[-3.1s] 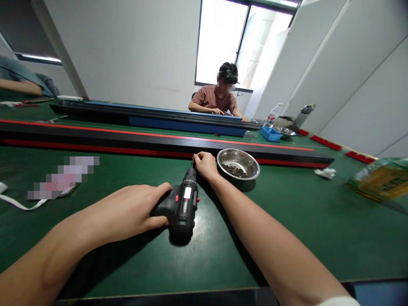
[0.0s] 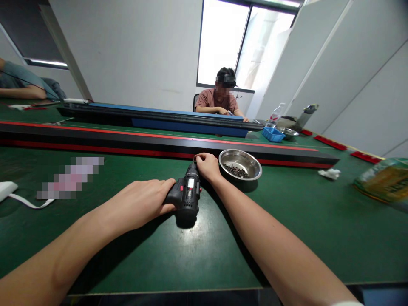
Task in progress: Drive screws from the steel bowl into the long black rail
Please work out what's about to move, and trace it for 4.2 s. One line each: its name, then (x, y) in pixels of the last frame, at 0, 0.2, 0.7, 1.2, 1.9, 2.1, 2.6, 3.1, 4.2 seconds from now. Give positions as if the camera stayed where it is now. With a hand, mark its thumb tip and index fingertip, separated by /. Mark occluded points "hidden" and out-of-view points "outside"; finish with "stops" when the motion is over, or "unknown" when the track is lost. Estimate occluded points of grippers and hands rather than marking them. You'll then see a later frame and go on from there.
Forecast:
small black screw: hidden hidden hidden hidden hidden hidden (230, 153) (192, 156) (195, 156)
left hand: (176, 204)/(173, 191) (176, 203)/(173, 191) (173, 207)/(173, 192) (172, 207)/(172, 192) (174, 207)/(174, 192) (172, 207)/(173, 192) (173, 208)/(173, 193) (172, 213)/(173, 196) (171, 214)/(171, 200)
right hand: (198, 158)/(193, 158) (197, 158)/(193, 158) (206, 149)/(202, 154) (232, 160)/(229, 163) (230, 169)/(228, 171) (230, 164)/(229, 169) (231, 155)/(229, 157) (192, 155)/(189, 157) (196, 154)/(194, 159)

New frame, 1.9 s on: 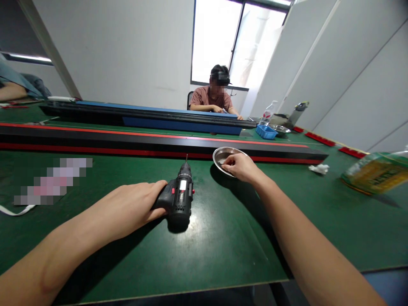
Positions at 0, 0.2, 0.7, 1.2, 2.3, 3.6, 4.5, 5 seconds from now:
small black screw: hidden hidden (224, 151) (185, 155) (189, 155) stops
left hand: (167, 208)/(167, 193) (166, 208)/(167, 193) (166, 208)/(166, 194) (165, 214)/(166, 196) (164, 215)/(164, 200) (165, 215)/(165, 200) (165, 215)/(167, 199) (169, 209)/(169, 195)
right hand: (224, 167)/(223, 169) (224, 162)/(224, 167) (225, 153)/(223, 155) (185, 154)/(182, 156) (190, 153)/(189, 158) (190, 151)/(187, 161) (190, 148)/(185, 157) (195, 149)/(189, 155)

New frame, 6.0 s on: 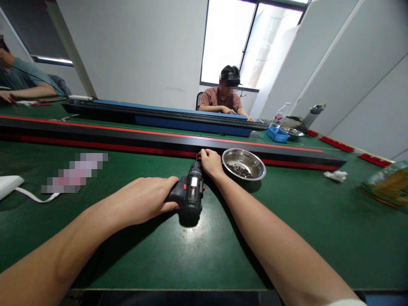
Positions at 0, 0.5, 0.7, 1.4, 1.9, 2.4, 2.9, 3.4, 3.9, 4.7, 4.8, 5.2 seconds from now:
right hand: (202, 150)/(196, 157) (202, 150)/(196, 157) (202, 150)/(196, 157) (202, 154)/(196, 158) (225, 144)/(221, 151) (234, 157)/(230, 159) (228, 169)/(225, 167) (229, 167)/(227, 168) (230, 161)/(228, 161) (233, 157)/(230, 158) stops

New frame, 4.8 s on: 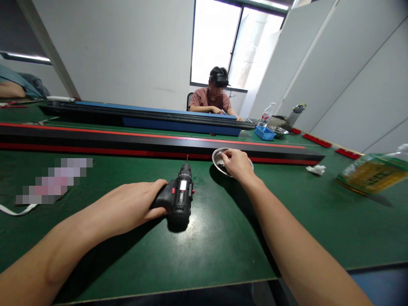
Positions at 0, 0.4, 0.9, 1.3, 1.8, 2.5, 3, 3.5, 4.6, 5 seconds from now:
black cordless drill: (179, 197) (179, 197) (179, 197) (177, 200) (176, 207) (176, 208) (176, 207) (181, 194) stops
small black screw: (221, 154) (221, 153) (224, 152) (223, 151) (189, 155) (187, 160) (187, 158) (188, 156) hidden hidden
left hand: (166, 208)/(166, 192) (165, 208)/(166, 192) (167, 208)/(167, 192) (166, 213)/(167, 193) (162, 220)/(165, 203) (162, 221)/(162, 207) (162, 220)/(164, 205) (169, 206)/(172, 189) (168, 208)/(168, 192) (167, 207)/(168, 192)
right hand: (223, 156)/(220, 157) (223, 155)/(222, 158) (226, 152)/(225, 155) (224, 152)/(222, 154) (189, 154)/(187, 160) (189, 157)/(186, 160) (191, 158)/(184, 156) (192, 158)/(187, 157) (203, 144)/(199, 145) (229, 157)/(224, 157)

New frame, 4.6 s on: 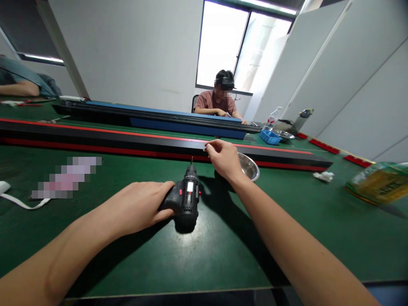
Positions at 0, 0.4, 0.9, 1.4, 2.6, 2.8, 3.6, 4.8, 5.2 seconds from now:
black cordless drill: (186, 199) (186, 198) (185, 198) (186, 199) (184, 209) (182, 211) (182, 211) (185, 198) (185, 197)
left hand: (172, 209)/(173, 193) (172, 208)/(173, 193) (173, 209)/(173, 193) (173, 208)/(173, 192) (166, 221)/(165, 207) (165, 222)/(165, 208) (165, 222)/(166, 207) (171, 207)/(178, 188) (172, 206)/(179, 186)
right hand: (209, 147)/(204, 148) (234, 160)/(229, 161) (234, 170)/(229, 168) (234, 169)/(231, 170) (198, 156)/(196, 157) (195, 159)/(193, 160) (196, 157)/(192, 161) (198, 156)/(193, 159) (199, 155)/(193, 159)

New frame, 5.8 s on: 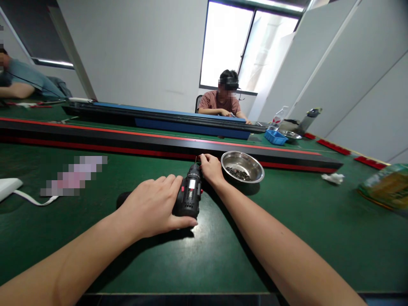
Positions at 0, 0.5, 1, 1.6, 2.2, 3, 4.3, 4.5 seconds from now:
small black screw: hidden hidden hidden hidden hidden (229, 156) (195, 159) (195, 159)
left hand: (196, 220)/(183, 184) (196, 219)/(186, 184) (194, 220)/(186, 181) (193, 218)/(185, 182) (189, 229)/(184, 191) stops
right hand: (202, 155)/(197, 160) (198, 153)/(193, 152) (233, 155)/(233, 157) (236, 172)/(235, 173) (237, 168)/(235, 170) (232, 158)/(230, 159) (196, 156)/(194, 158) (196, 157)/(193, 159)

